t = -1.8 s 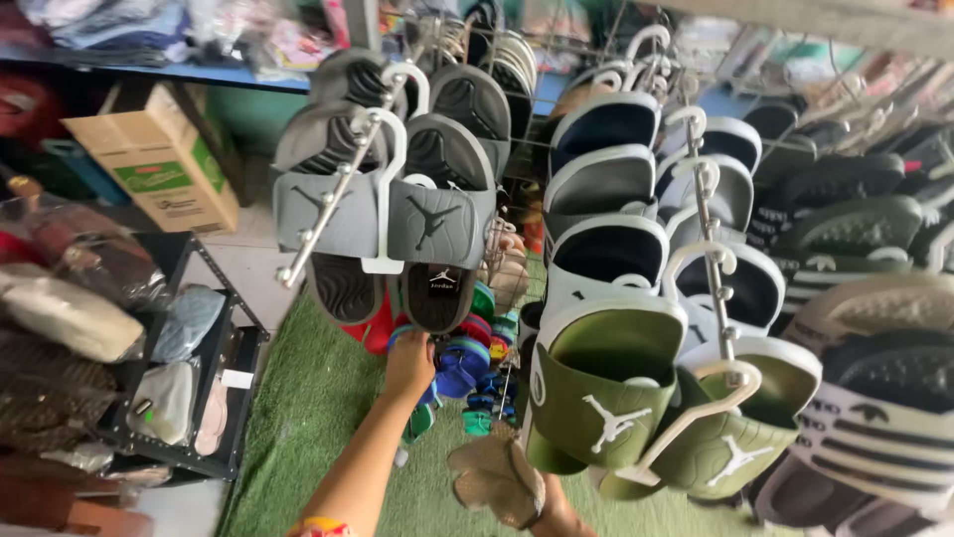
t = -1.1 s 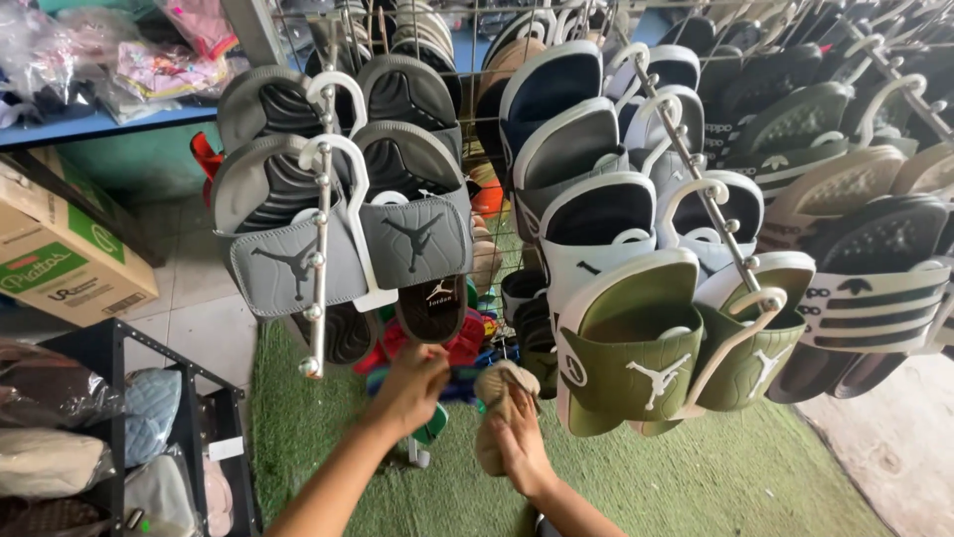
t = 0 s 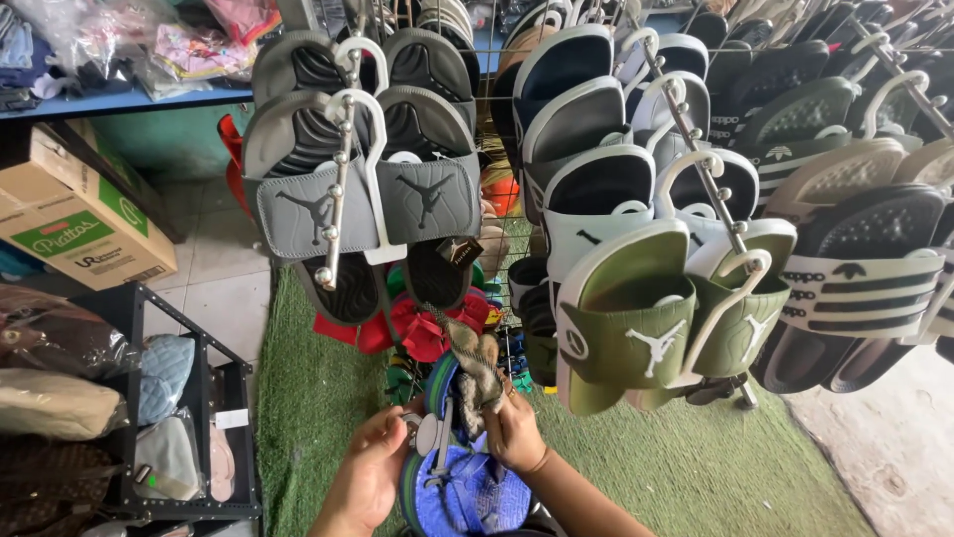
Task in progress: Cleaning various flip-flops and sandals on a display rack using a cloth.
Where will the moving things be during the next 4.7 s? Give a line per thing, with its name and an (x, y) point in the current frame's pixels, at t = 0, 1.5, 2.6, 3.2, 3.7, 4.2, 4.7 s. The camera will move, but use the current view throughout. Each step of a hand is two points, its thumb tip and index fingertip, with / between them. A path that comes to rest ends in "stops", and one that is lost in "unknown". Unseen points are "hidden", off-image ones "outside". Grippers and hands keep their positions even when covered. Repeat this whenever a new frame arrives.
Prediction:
beige cleaning cloth: (474, 380) (472, 411) (431, 498) (395, 449) (403, 445) (404, 436) (402, 390)
pair of blue flip-flops on a hanger: (462, 470) (369, 366) (374, 378) (372, 342) (377, 332) (384, 334) (356, 363)
left hand: (397, 423)/(407, 411) (381, 241)/(338, 255) (383, 261)/(329, 270) (305, 463)/(348, 347) (247, 412)/(367, 338) (299, 427)/(386, 354) (256, 420)/(341, 349)
right hand: (489, 403)/(482, 372) (515, 388)/(485, 375) (491, 472)/(462, 448) (436, 462)/(408, 402) (398, 476)/(370, 445) (394, 461)/(396, 436) (395, 412)/(385, 382)

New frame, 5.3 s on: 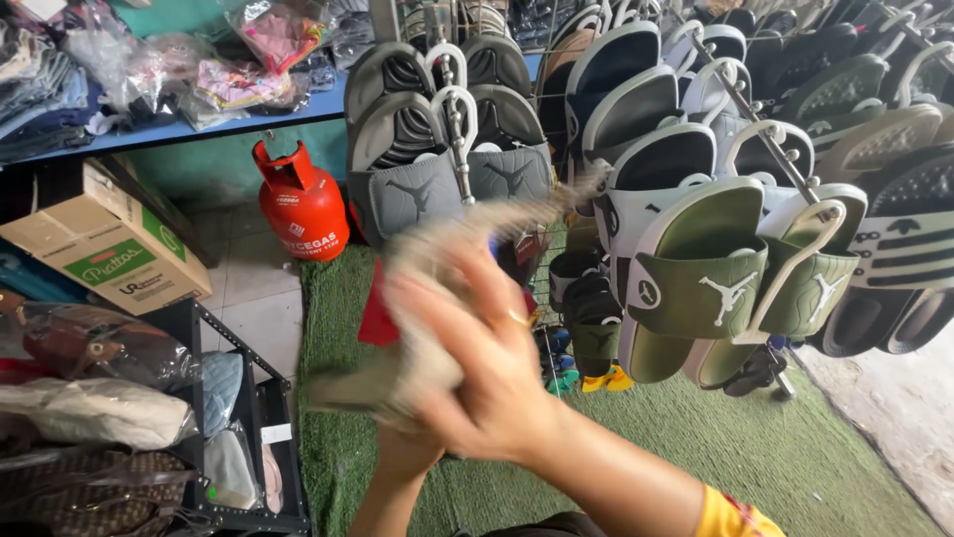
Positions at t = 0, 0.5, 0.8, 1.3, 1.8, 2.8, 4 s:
beige cleaning cloth: (432, 306) (419, 409) (532, 414) (599, 239) (529, 267) (473, 389) (535, 308)
pair of blue flip-flops on a hanger: (454, 313) (466, 291) (439, 282) (465, 311) (436, 314) (425, 320) (436, 335)
left hand: (423, 412)/(408, 348) (385, 338)/(424, 328) (414, 356)/(390, 351) (521, 375)/(510, 332) (488, 376)/(471, 328) (448, 357)/(496, 355) (501, 394)/(481, 336)
right hand: (410, 379)/(411, 292) (432, 461)/(410, 443) (557, 380)/(539, 373) (575, 303)/(579, 216) (530, 300)/(533, 273) (471, 430)/(476, 376) (545, 279)/(527, 254)

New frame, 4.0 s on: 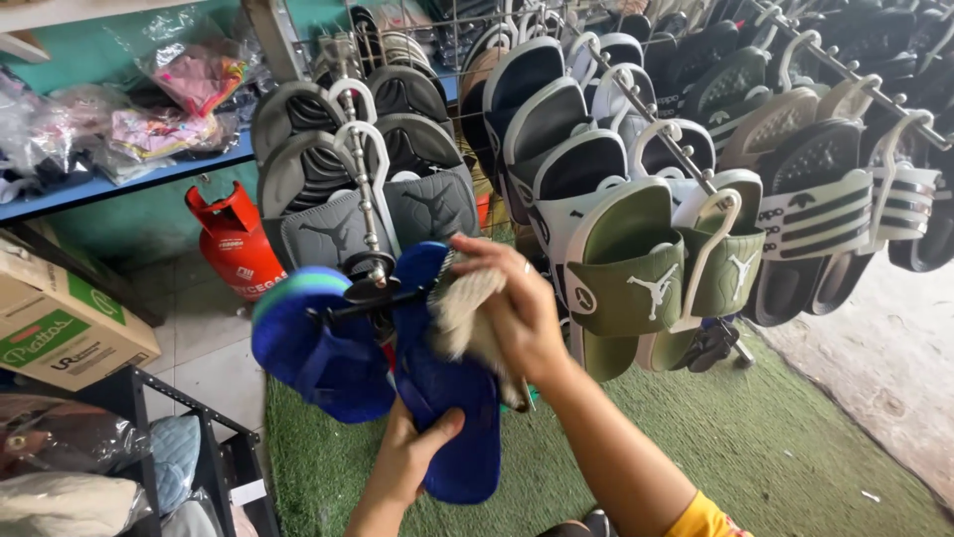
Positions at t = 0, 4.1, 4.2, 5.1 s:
beige cleaning cloth: (474, 321) (540, 346) (550, 365) (620, 439)
pair of blue flip-flops on a hanger: (388, 358) (471, 352) stops
right hand: (481, 291)/(459, 269) (514, 304)/(518, 297) (525, 319)/(530, 313) (532, 384)/(537, 376)

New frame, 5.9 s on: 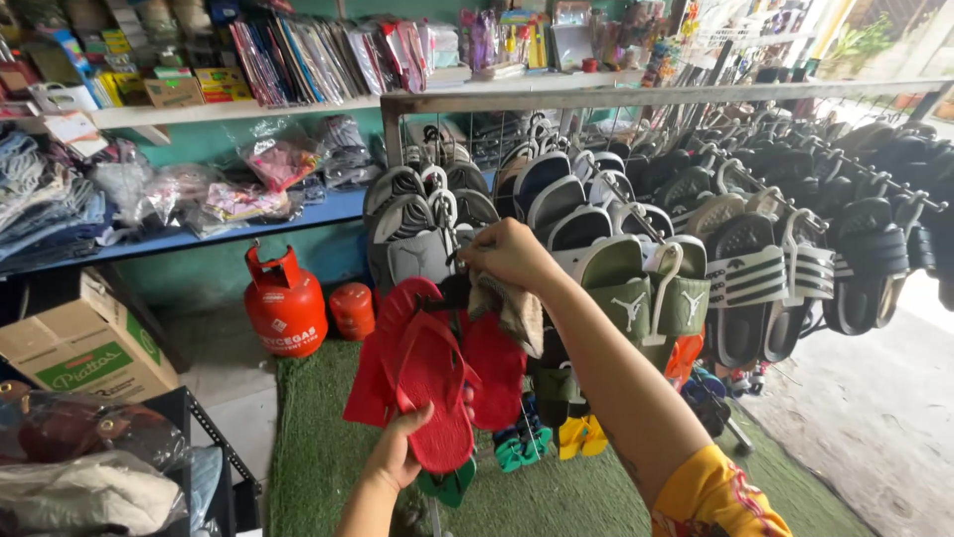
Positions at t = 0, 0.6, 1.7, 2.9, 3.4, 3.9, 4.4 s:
beige cleaning cloth: (510, 310) (406, 304) (435, 358) (500, 467) (539, 240) (478, 292) (481, 444)
pair of red flip-flops on a hanger: (450, 370) (463, 355) (440, 336) (453, 352) (459, 324) (429, 360) (429, 357)
left hand: (434, 406)/(454, 388) (383, 399)/(419, 389) (360, 368)/(415, 353) (415, 396)/(378, 391) (493, 362)/(473, 353) (492, 406)/(480, 376) (445, 389)/(505, 397)
right hand: (465, 257)/(472, 255) (378, 331)/(370, 300) (405, 379)/(397, 345) (513, 450)/(509, 432) (529, 263)/(523, 245) (495, 294)/(489, 284) (503, 471)/(489, 439)

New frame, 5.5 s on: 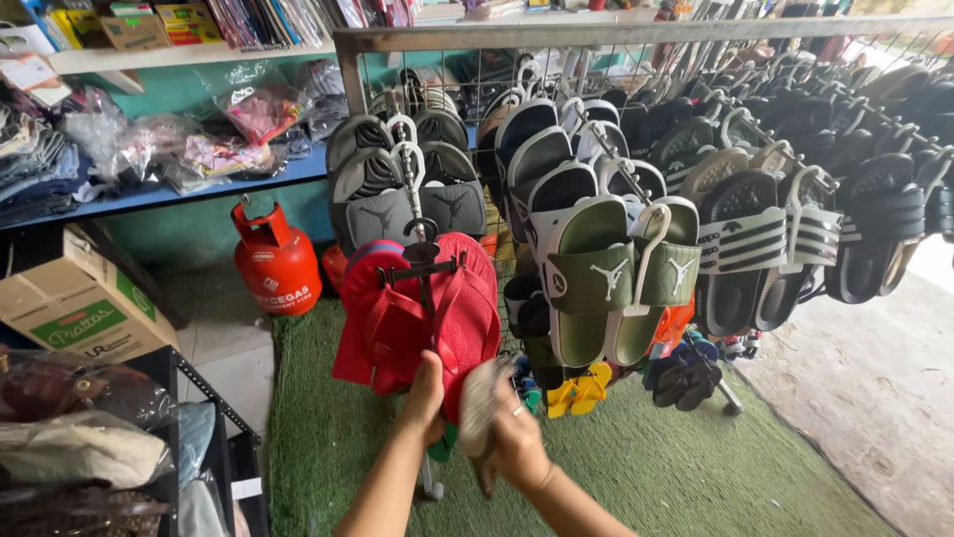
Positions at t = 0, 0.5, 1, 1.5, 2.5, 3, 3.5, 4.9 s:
beige cleaning cloth: (480, 415) (505, 349) (517, 321) (460, 264) (488, 402) (470, 355) (463, 357) hidden
pair of red flip-flops on a hanger: (422, 313) (408, 317) (420, 337) (384, 351) (456, 394) (448, 344) (441, 333) (460, 323)
left hand: (426, 349)/(456, 343) (448, 351)/(449, 345) (397, 310)/(377, 303) (415, 244)/(412, 243) (410, 251)/(423, 227) (407, 250)/(421, 225) (410, 246)/(420, 226) (415, 247)/(424, 227)
right hand: (488, 419)/(489, 382) (483, 357)/(483, 332) (494, 329)/(500, 262) (451, 220)/(439, 199) (481, 366)/(477, 359) (467, 327)/(452, 316) (461, 326)/(458, 318) (446, 293)/(456, 292)

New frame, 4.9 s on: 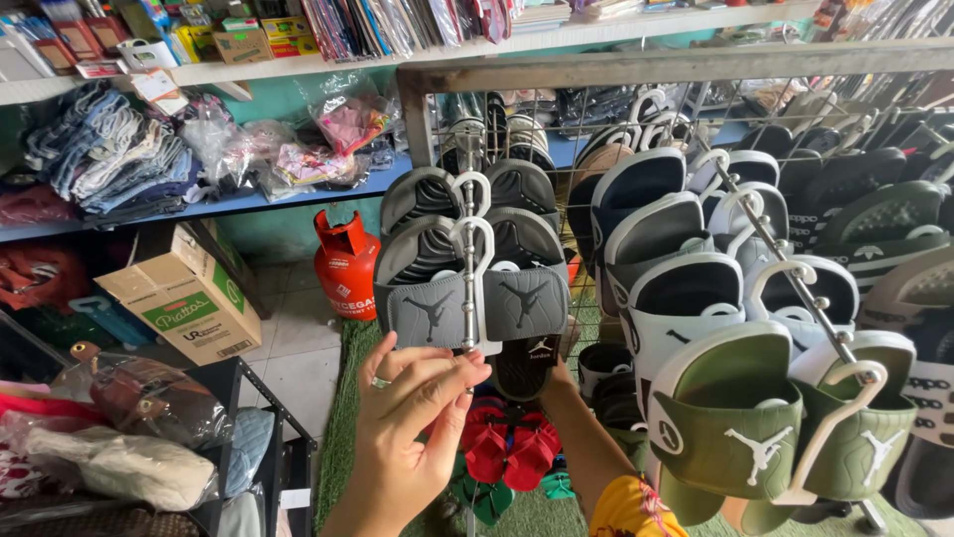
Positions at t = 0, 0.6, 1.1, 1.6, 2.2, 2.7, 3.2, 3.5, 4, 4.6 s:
beige cleaning cloth: hidden hidden hidden (574, 439) hidden hidden hidden outside (578, 491) (558, 458)
pair of green flip-flops on a hanger: hidden hidden hidden (544, 432) outside outside outside outside outside outside
left hand: (465, 391)/(480, 369) (467, 396)/(479, 377) (468, 400)/(482, 381) (460, 395)/(471, 378) (471, 493)/(467, 479) (488, 367)/(517, 362) (494, 483)/(544, 495) outside/(467, 481) (436, 516)/(471, 475) (408, 494)/(414, 453)
right hand: (511, 361)/(524, 358) (515, 359)/(517, 353) (515, 360)/(515, 348) (560, 398)/(560, 386) outside unknown

